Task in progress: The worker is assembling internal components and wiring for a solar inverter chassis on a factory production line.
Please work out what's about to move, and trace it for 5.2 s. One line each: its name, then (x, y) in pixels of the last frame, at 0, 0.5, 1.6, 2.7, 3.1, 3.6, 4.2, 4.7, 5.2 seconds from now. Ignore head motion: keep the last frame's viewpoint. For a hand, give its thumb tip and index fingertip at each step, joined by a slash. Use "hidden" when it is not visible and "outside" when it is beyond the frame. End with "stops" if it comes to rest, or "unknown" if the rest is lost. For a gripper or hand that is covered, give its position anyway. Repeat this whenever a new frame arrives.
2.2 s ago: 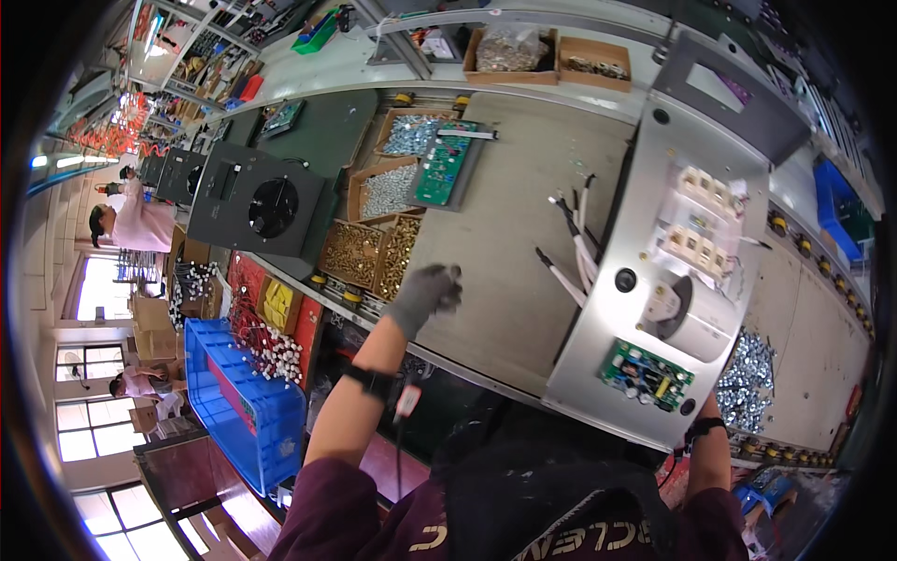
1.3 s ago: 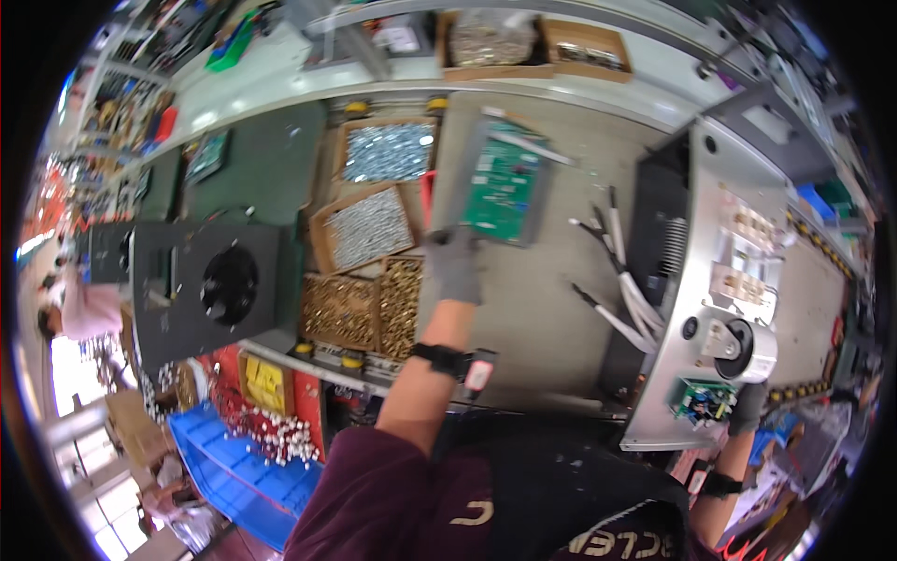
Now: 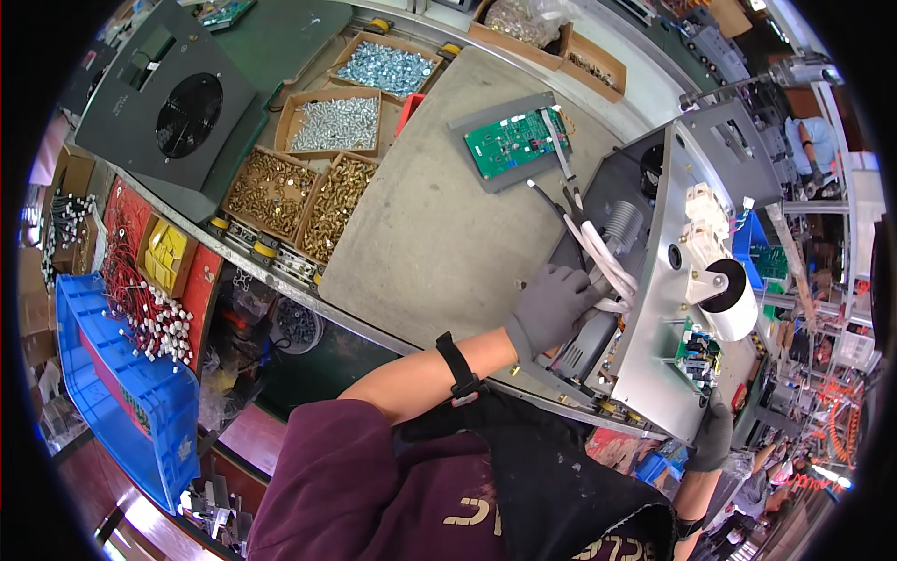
metal inverter chassis: (673, 273) (666, 272) (630, 309) (632, 296) (617, 277) stops
red and black wire with white connector: hidden hidden hidden hidden hidden (152, 306) hidden (275, 335) (409, 341)
left hand: (591, 313)/(606, 289) (603, 279)/(617, 253) (565, 348)/(571, 321) (556, 321)/(564, 301) (547, 324)/(552, 311) (183, 295)/(174, 290) unknown
right hand: (714, 391)/(702, 372) (711, 379)/(698, 360) (560, 376)/(564, 356) (548, 367)/(556, 343) (556, 336)/(556, 319) (519, 377)/(517, 367) (373, 327)/(381, 314) (262, 316)/(277, 298) (466, 278)/(459, 261)

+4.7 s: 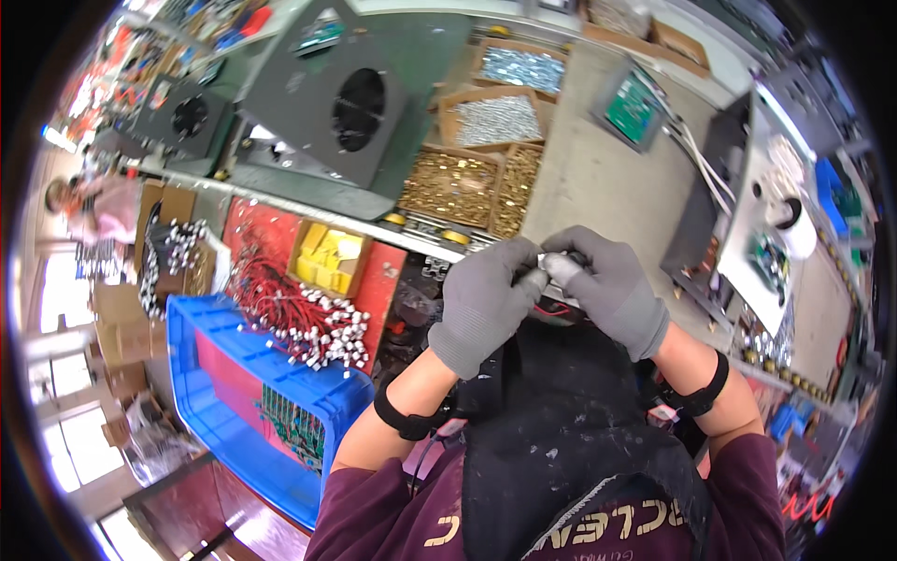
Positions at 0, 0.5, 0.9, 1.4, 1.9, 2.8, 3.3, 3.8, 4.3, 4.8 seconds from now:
red and black wire with white connector: (549, 288) (669, 270) (679, 297) (700, 329) (676, 335) (678, 341) (676, 334) (684, 338) (692, 336) (694, 334)
left hand: (534, 268)/(531, 259) (640, 338)/(635, 337) (681, 363)/(683, 361) (711, 370)/(712, 367) (668, 380)/(659, 369) (695, 282)/(692, 290) (692, 275)/(685, 274) (700, 286)/(697, 284) (705, 280)/(701, 281) (707, 277)/(703, 276)
right hand: (550, 264)/(550, 251) (742, 191)/(726, 187) (729, 365)/(721, 347) (722, 361)/(707, 372) (714, 370)/(709, 361) (701, 303)/(701, 293) (699, 299)/(697, 292) (702, 301)/(697, 293) (697, 299)/(697, 285) (713, 290)/(713, 274)

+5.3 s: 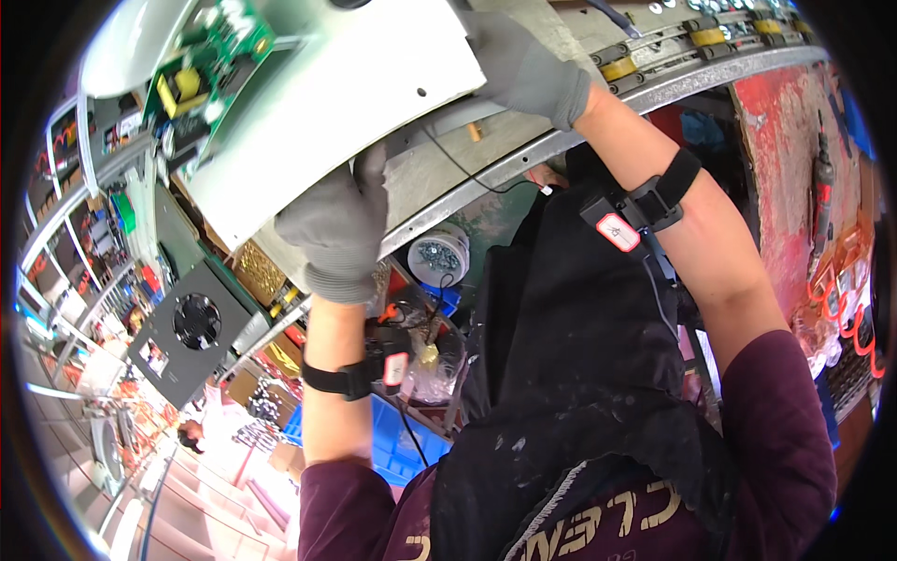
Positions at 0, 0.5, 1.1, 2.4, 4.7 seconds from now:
red and black wire with white connector: (469, 171) (463, 179) (449, 174) (475, 182) hidden
left hand: (362, 137)/(332, 122) (372, 120)/(370, 94) (394, 132)/(380, 110) (447, 169)/(414, 117) (490, 84)/(453, 87)
right hand: (412, 79)/(396, 59) (436, 69)/(432, 60) (458, 80)/(437, 79) (433, 101)/(439, 82) unknown

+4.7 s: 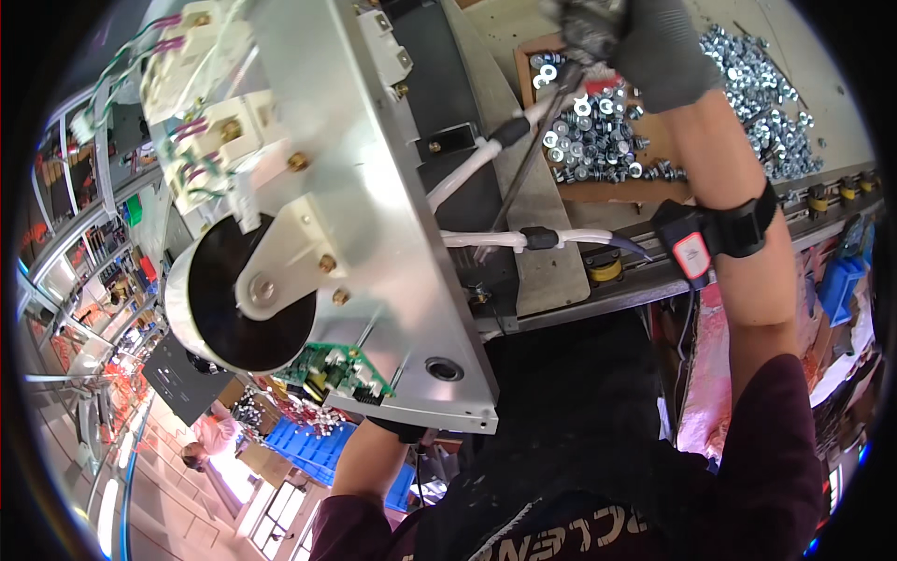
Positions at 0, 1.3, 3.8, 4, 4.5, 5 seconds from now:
metal inverter chassis: (329, 210) (329, 210) (329, 210) (329, 210) (363, 160) (378, 156)
red and black wire with white connector: hidden hidden (383, 402) (433, 325) (516, 267) (595, 211)
power driver with long socket bit: (577, 49) (511, 92) hidden hidden hidden hidden
left hand: (502, 297)/(475, 295) (500, 312)/(459, 312) (303, 477)/(318, 456) (420, 390)/(442, 376) (523, 253)/(517, 234) (499, 258)/(495, 238)
right hand: outside (493, 19)/(487, 41) unknown

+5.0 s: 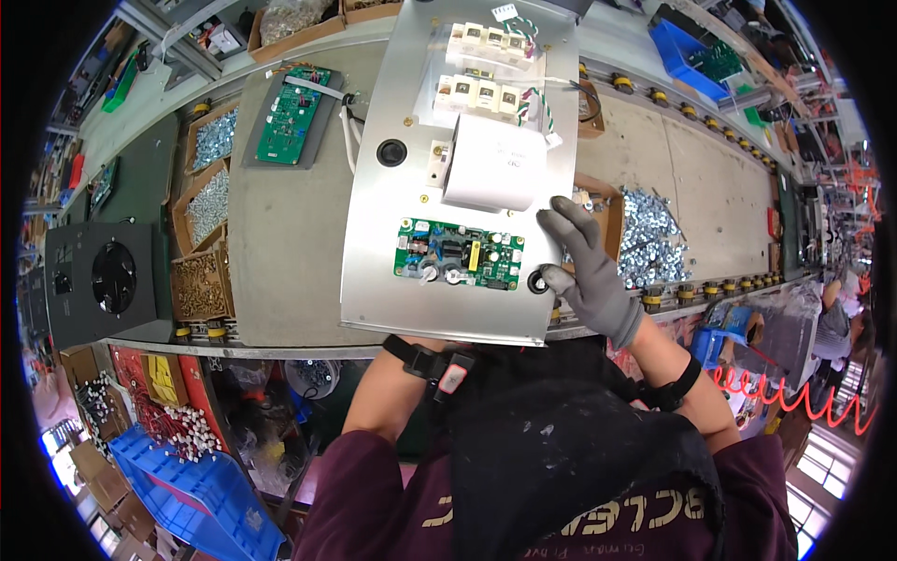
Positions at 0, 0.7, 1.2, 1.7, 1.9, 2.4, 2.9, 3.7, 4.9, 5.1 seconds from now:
metal inverter chassis: (469, 175) (471, 160) (458, 150) (370, 215) (355, 235) (376, 257) (348, 231) (349, 222) (317, 238) (317, 238)
red and black wire with white connector: (538, 283) (577, 273) (220, 213) stops
red pneumatic screwdriver: (665, 383) (665, 383) (665, 383) (665, 383) (665, 383) (665, 383) (665, 383) (713, 368) (50, 286) (59, 291)
left hand: (480, 290)/(473, 280) (473, 315)/(473, 294) (410, 338)/(415, 325) (180, 204)/(190, 208) (209, 176)/(211, 189) (210, 286)/(211, 296) (222, 283)/(232, 279) (179, 268)/(189, 262) (148, 198)/(186, 244) (152, 206)/(198, 249)
right hand: (543, 271)/(546, 216) (645, 223)/(639, 191) (553, 63)/(545, 56) (560, 202)/(567, 207) (521, 237)/(531, 243) (511, 234)/(535, 247) (626, 349)/(630, 349) (712, 370)/(713, 359) (36, 310)/(49, 253) (36, 310)/(52, 248)

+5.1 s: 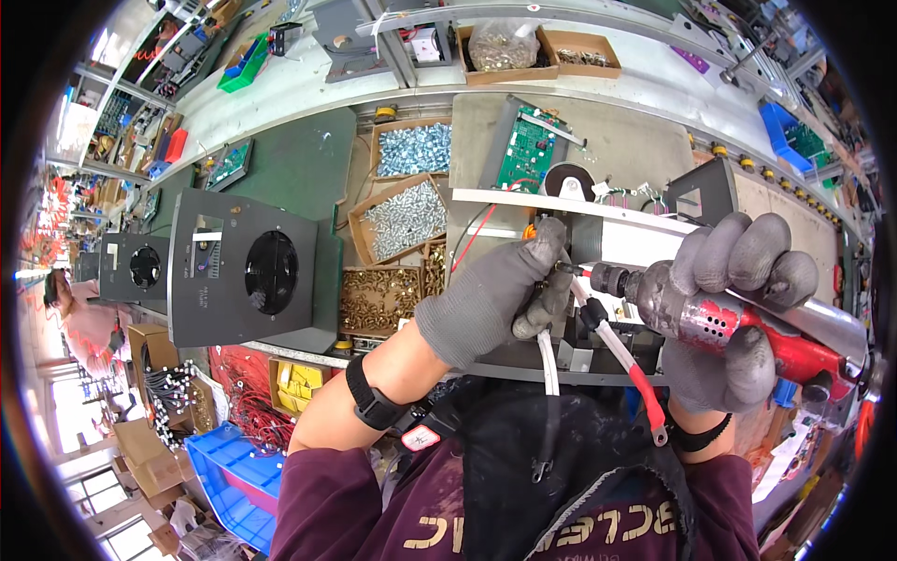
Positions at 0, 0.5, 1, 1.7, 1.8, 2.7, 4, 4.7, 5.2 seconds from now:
red and black wire with white connector: (469, 238) (473, 218) (450, 214) (478, 237) (487, 240) (470, 249) (471, 245) (474, 248) (481, 254)
red pneumatic screwdriver: (736, 327) (789, 332) (797, 345) (779, 322) (773, 315) (710, 294) (738, 294) (740, 306) (719, 328)
small brass screw: (566, 268) (652, 255) (694, 280) (680, 286) (674, 286) hidden hidden hidden hidden
left hand: (548, 228)/(572, 282) (493, 263)/(477, 263) (457, 292)/(453, 282) (535, 335)/(527, 325) (551, 338)/(544, 326) (553, 323)/(544, 316) (567, 310)/(562, 306) (570, 312)/(569, 319) (580, 293)/(577, 323)
right hand: (746, 346)/(764, 292) (815, 365)/(821, 293) (810, 377)/(812, 323) (783, 337)/(795, 295) (774, 329)/(786, 284) (650, 287)/(660, 255) (691, 290)/(706, 255) (716, 307)/(718, 267) (704, 328)/(714, 284)

